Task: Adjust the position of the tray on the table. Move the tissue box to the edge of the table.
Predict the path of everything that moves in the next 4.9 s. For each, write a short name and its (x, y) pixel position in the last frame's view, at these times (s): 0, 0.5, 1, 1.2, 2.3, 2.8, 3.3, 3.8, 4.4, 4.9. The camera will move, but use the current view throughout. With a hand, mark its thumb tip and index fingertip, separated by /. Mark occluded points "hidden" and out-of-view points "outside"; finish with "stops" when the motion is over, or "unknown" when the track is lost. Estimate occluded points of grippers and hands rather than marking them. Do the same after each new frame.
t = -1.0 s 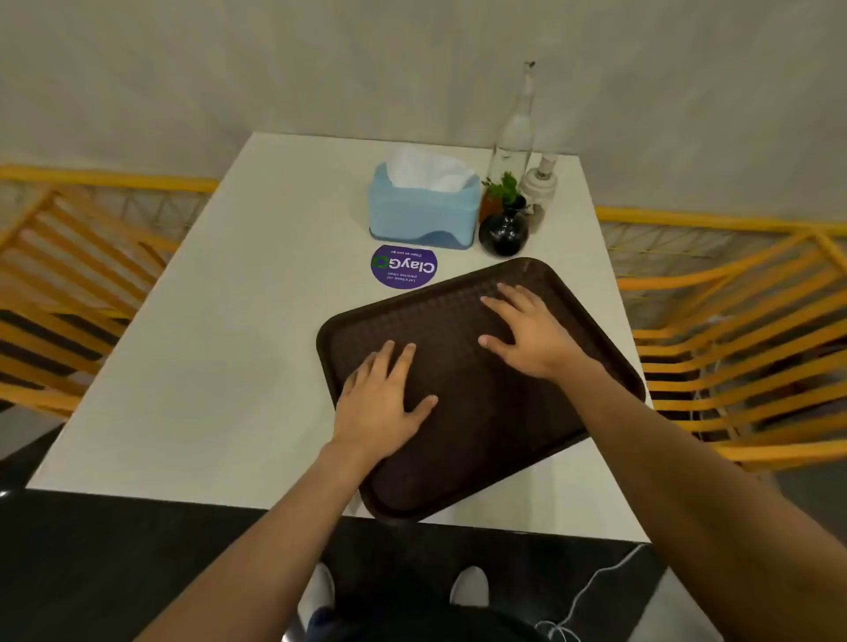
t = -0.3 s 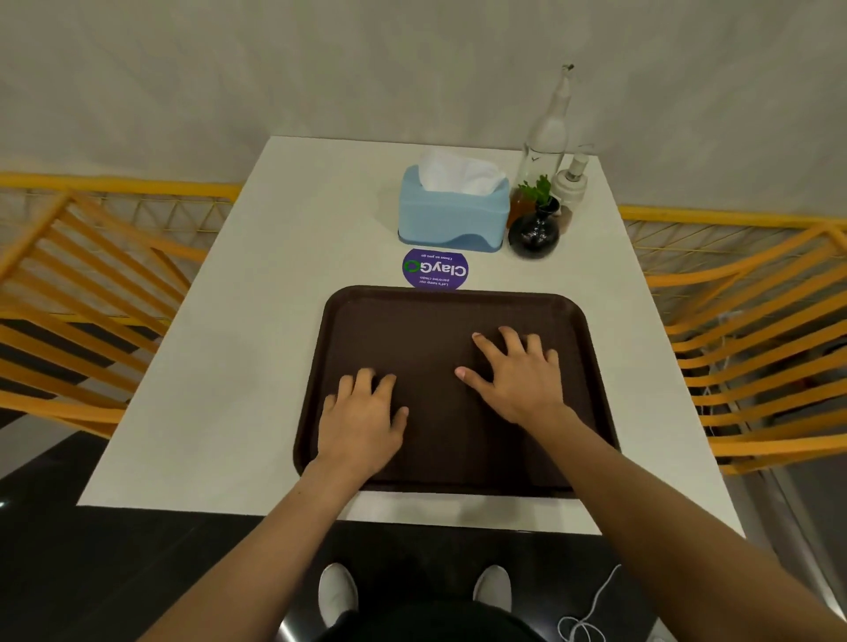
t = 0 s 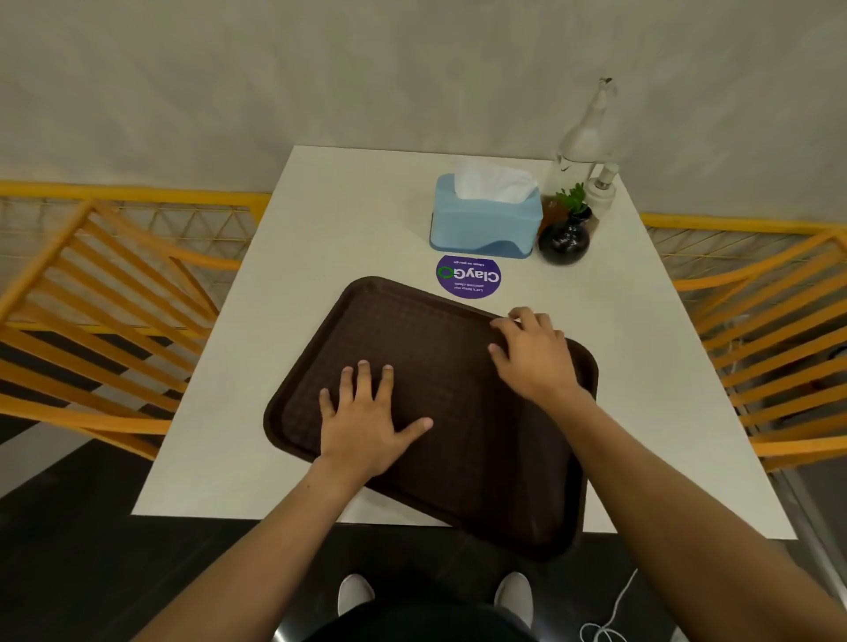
dark brown plastic tray: (439, 405) (413, 394) (392, 385) (380, 378) (368, 355) (360, 358) (355, 360) (355, 338) stops
light blue tissue box: (486, 213) (486, 213) (486, 213) (486, 213) (486, 213) (486, 213) (486, 213) (486, 213) (486, 212) (450, 197)
left hand: (429, 415)/(387, 363) (358, 391)/(336, 349) (302, 372)/(280, 338) (271, 354)/(245, 333) (229, 320)/(227, 291) (228, 320)/(226, 293) (232, 315)/(221, 289) (340, 250)/(329, 218) (469, 218)/(440, 187) (425, 198)/(399, 175)
right hand: (494, 347)/(499, 325) (494, 347)/(495, 334) (452, 337)/(456, 313) (445, 338)/(450, 312) (409, 327)/(422, 305) (404, 331)/(421, 313) (399, 326)/(419, 308) (474, 250)/(495, 233) (510, 235)/(536, 206) (476, 213)/(494, 195)

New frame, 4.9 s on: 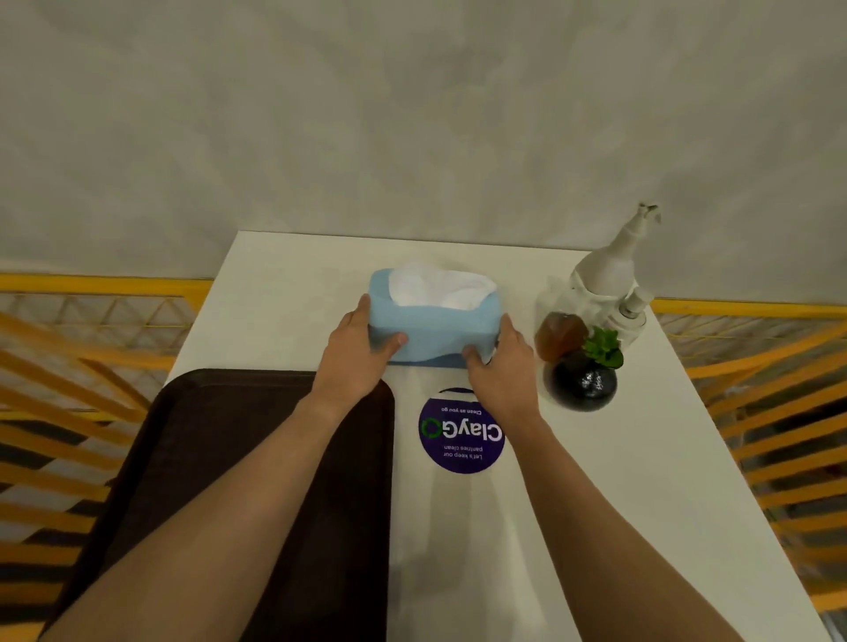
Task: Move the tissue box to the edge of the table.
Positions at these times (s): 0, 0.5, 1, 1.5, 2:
light blue tissue box: (434, 316) (326, 295) (275, 287) (278, 259) (284, 238)
left hand: (403, 333)/(367, 295) (284, 308)/(264, 282) (219, 300)/(198, 268) (226, 270)/(208, 247) (234, 245)/(219, 231)
right hand: (469, 347)/(492, 320) (356, 315)/(378, 291) (294, 306)/(323, 285) (299, 272)/(329, 253) (305, 261)/(330, 242)

